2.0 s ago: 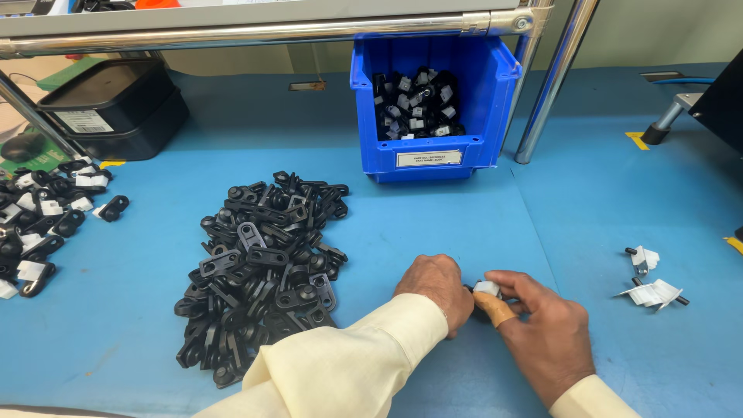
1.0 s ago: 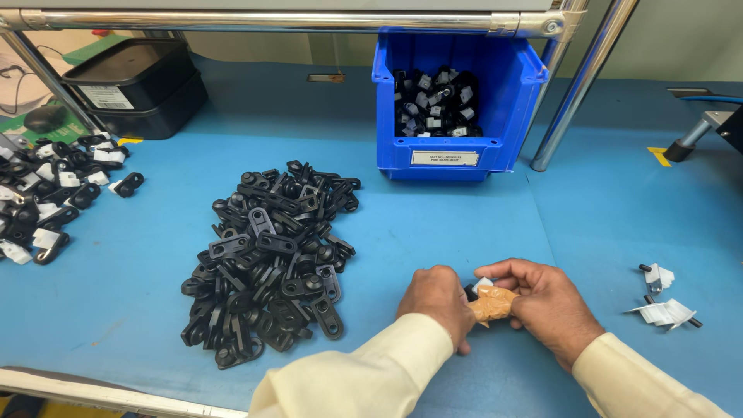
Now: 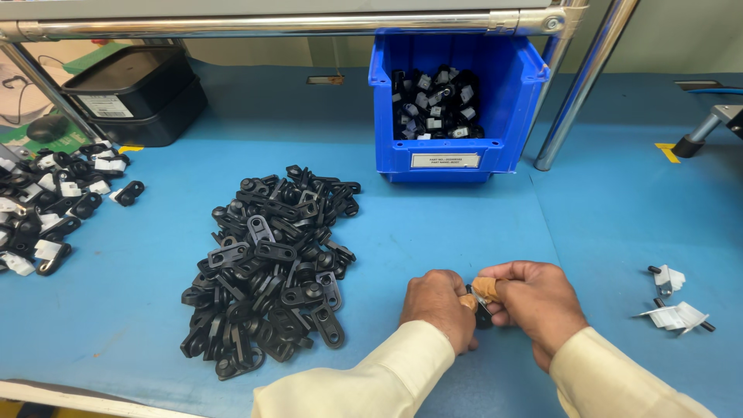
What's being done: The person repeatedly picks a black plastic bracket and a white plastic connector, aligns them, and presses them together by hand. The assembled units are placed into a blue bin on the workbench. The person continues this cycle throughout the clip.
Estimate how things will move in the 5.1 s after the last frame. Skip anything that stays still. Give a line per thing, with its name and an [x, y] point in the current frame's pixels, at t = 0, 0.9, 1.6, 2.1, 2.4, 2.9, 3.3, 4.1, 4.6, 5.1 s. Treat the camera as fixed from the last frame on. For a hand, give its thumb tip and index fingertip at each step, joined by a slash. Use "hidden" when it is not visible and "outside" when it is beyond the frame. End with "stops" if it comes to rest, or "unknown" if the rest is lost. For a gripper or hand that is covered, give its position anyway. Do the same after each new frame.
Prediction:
white plastic connector: [477, 293] [456, 261] [448, 249] [447, 242] [443, 236] [453, 257] [463, 249] [458, 236] [455, 224] [452, 215]
black plastic bracket: [481, 313] [463, 273] [453, 250] [457, 247] [451, 240] [454, 254] [462, 245] [455, 234] [454, 221] [451, 213]
left hand: [465, 310]/[464, 309] [460, 277]/[458, 250] [454, 261]/[447, 241] [453, 252]/[443, 236] [447, 250]/[438, 233] [458, 262]/[442, 250] [452, 257]/[452, 249] [455, 253]/[461, 248] [448, 239]/[453, 233] [447, 231]/[451, 225]
right hand: [496, 285]/[482, 280] [474, 262]/[473, 273] [480, 284]/[461, 248] [484, 263]/[467, 252] [468, 253]/[461, 255] [481, 262]/[469, 261] [474, 239]/[469, 249] [473, 241]/[467, 247] [479, 231]/[466, 228] [471, 228]/[460, 224]

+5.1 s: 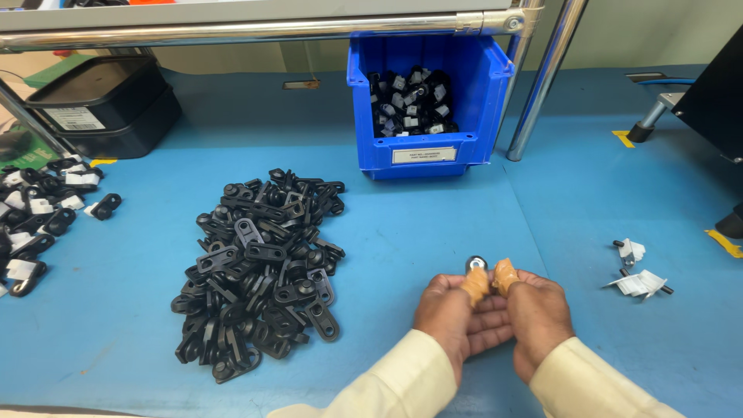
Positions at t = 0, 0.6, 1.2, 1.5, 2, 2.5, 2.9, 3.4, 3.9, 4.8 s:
white plastic connector: [476, 266] [483, 280] [476, 273] [492, 290] [472, 291] hidden hidden hidden hidden hidden
black plastic bracket: [475, 262] [478, 279] [475, 272] [483, 296] [472, 299] hidden hidden hidden hidden hidden
white plastic connector: [630, 251] [630, 251] [630, 251] [630, 251] [630, 251] [667, 268] [697, 282] [732, 299] [688, 411] outside
black plastic bracket: hidden hidden hidden hidden hidden hidden hidden hidden [271, 209] outside
left hand: [472, 293]/[477, 282] [478, 295]/[475, 291] [473, 276]/[471, 287] [498, 321]/[470, 280] [463, 311]/[457, 283] [426, 330]/[428, 320] [384, 358]/[391, 337] [265, 230]/[266, 203] [260, 211]/[261, 202] [530, 412]/[518, 399]
right hand: [503, 284]/[486, 276] [498, 275]/[492, 279] [507, 291]/[500, 273] [513, 280]/[500, 277] [491, 280]/[475, 287] [592, 245]/[589, 229] [690, 277]/[701, 269] [712, 288]/[711, 275] [629, 384]/[641, 349] [592, 413]/[570, 360]

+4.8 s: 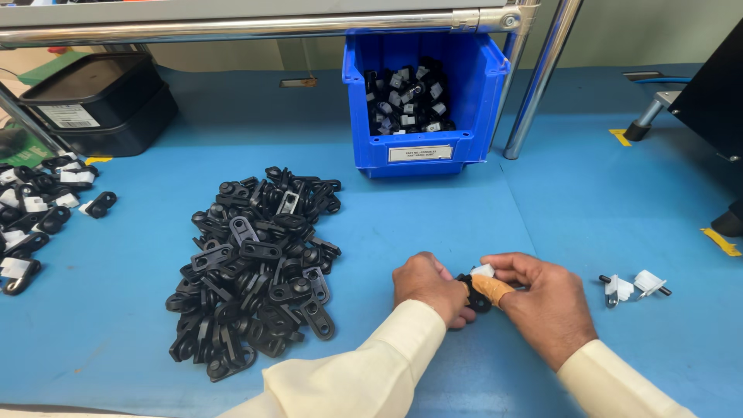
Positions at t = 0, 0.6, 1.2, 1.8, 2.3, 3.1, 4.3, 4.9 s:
white plastic connector: [483, 273] [485, 304] [496, 327] [498, 321] [514, 341] [476, 283] [447, 304] [445, 274]
black plastic bracket: [474, 295] [467, 300] [475, 318] [497, 340] [495, 345] [465, 290] [453, 296] [456, 279]
left hand: [455, 288]/[448, 281] [457, 309]/[460, 310] [461, 313]/[464, 319] [480, 344]/[473, 340] [474, 346]/[486, 348] [477, 313]/[457, 313] [458, 315]/[450, 292] [455, 293]/[441, 272]
right hand: [493, 289]/[485, 262] [496, 321]/[486, 287] [490, 321]/[480, 292] [507, 318]/[486, 299] [517, 338]/[500, 306] [488, 290]/[479, 281] [486, 325]/[465, 287] [492, 276]/[475, 292]

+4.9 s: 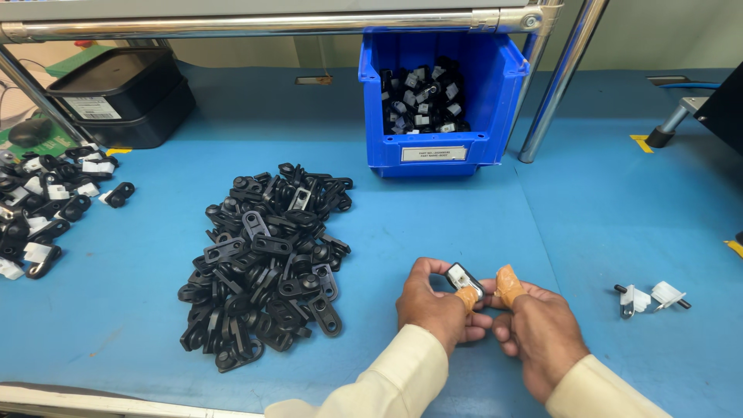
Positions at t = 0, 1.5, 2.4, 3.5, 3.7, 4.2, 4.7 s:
white plastic connector: [460, 276] [468, 242] [458, 233] [452, 215] [450, 212] [440, 200] [439, 193]
black plastic bracket: [468, 281] [467, 239] [455, 234] [450, 213] [450, 211] [436, 200] [438, 191]
left hand: [467, 295]/[453, 273] [459, 260]/[459, 253] [451, 251]/[448, 241] [444, 221]/[441, 221] [437, 221]/[438, 217] [430, 210]/[428, 202] [428, 204]/[429, 196]
right hand: [505, 279]/[487, 295] [498, 263]/[485, 249] [480, 237]/[469, 236] [470, 237]/[456, 215] [468, 221]/[467, 209] [454, 193]/[445, 198] [442, 198]/[436, 181]

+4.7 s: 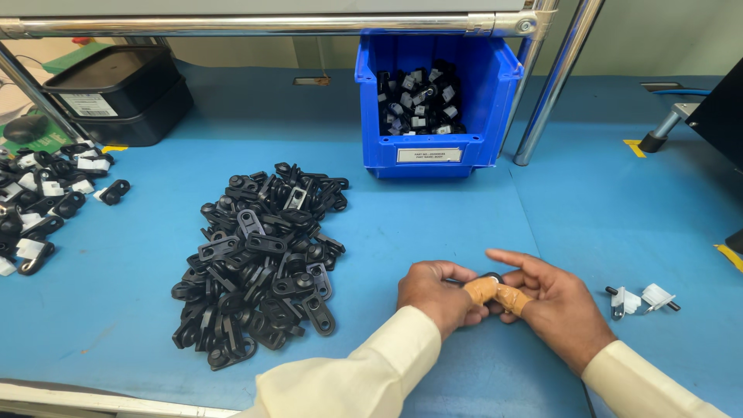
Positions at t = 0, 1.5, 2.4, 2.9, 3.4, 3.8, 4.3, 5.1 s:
white plastic connector: [625, 302] [664, 340] [550, 348] [525, 321] [510, 336] [500, 344] [497, 340] [490, 337]
black plastic bracket: hidden hidden hidden [497, 347] [500, 366] [484, 345] [495, 364] [493, 361]
left hand: [474, 302]/[475, 283] [401, 338]/[398, 321] [321, 214]/[308, 198] [487, 333]/[473, 336] [482, 350]/[464, 347] [470, 338]/[466, 344] [470, 330]/[473, 341] [462, 327]/[469, 338]
right hand: [498, 292]/[486, 255] [673, 357]/[661, 324] [544, 357]/[556, 326] [526, 329]/[523, 309] [505, 345]/[514, 318] [507, 356]/[507, 321] [496, 349]/[496, 317] [494, 341]/[494, 317]

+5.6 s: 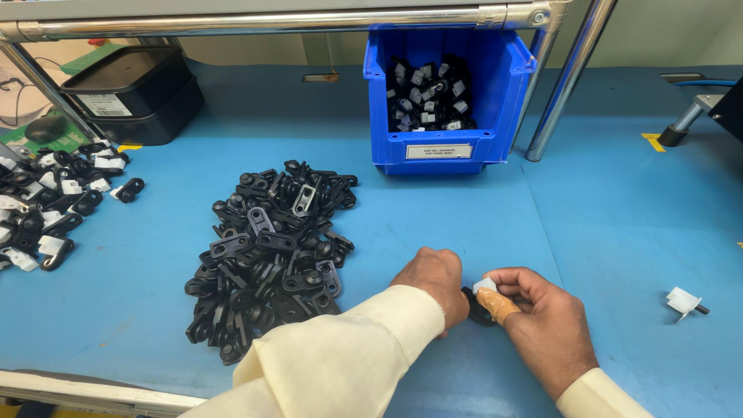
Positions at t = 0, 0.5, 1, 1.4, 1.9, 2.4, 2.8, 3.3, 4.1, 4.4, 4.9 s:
white plastic connector: [484, 287] [477, 295] [478, 282] [475, 285] [474, 283] [473, 279] [464, 281] [475, 294] [473, 286] [464, 286] [463, 289]
black plastic bracket: [477, 308] [475, 310] [481, 313] [477, 307] [469, 304] [463, 288] [469, 296] [482, 303] [473, 288] [477, 293] [479, 292]
left hand: [455, 300]/[445, 307] [459, 287]/[448, 303] [463, 296]/[454, 292] [457, 304]/[454, 305] [453, 298]/[462, 305] [463, 311]/[450, 283] [462, 302]/[457, 272] [479, 312]/[473, 286] [475, 302]/[470, 279] [474, 302]/[459, 281] [471, 301]/[458, 284]
right hand: [483, 292]/[486, 282] [495, 303]/[474, 280] [474, 288]/[477, 271] [485, 288]/[474, 279] [483, 290]/[475, 270] [473, 284]/[477, 281] [493, 275]/[482, 296] [513, 304]/[491, 295] [503, 301]/[490, 291] [507, 308]/[489, 295] [502, 292]/[486, 292]

